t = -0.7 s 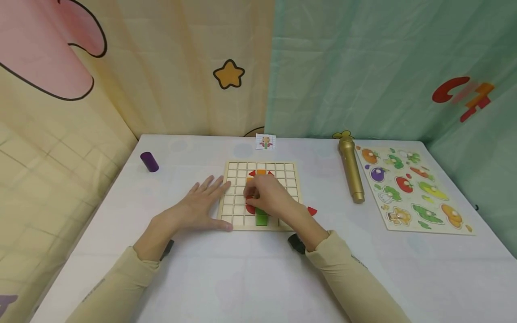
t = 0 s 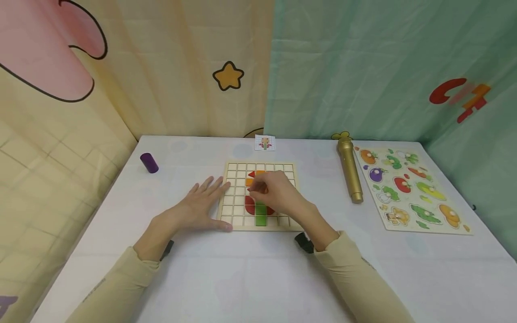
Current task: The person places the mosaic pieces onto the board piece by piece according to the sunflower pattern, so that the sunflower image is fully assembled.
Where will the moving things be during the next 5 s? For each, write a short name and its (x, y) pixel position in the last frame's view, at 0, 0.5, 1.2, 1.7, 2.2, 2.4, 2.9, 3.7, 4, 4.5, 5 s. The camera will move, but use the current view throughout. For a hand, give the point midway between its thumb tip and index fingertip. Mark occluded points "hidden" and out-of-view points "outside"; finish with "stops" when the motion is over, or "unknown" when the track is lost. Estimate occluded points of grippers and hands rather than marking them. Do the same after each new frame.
red curved leaf-tip mosaic piece: (311, 212) (311, 212) (311, 212) (310, 212) (309, 211) (307, 207) (302, 198) (256, 193) (242, 197) (239, 201) (238, 201)
right hand: (249, 196) (279, 196) (304, 207) (309, 215) (308, 214) (305, 211) (296, 203) (252, 196) (239, 195) (238, 198) (237, 202)

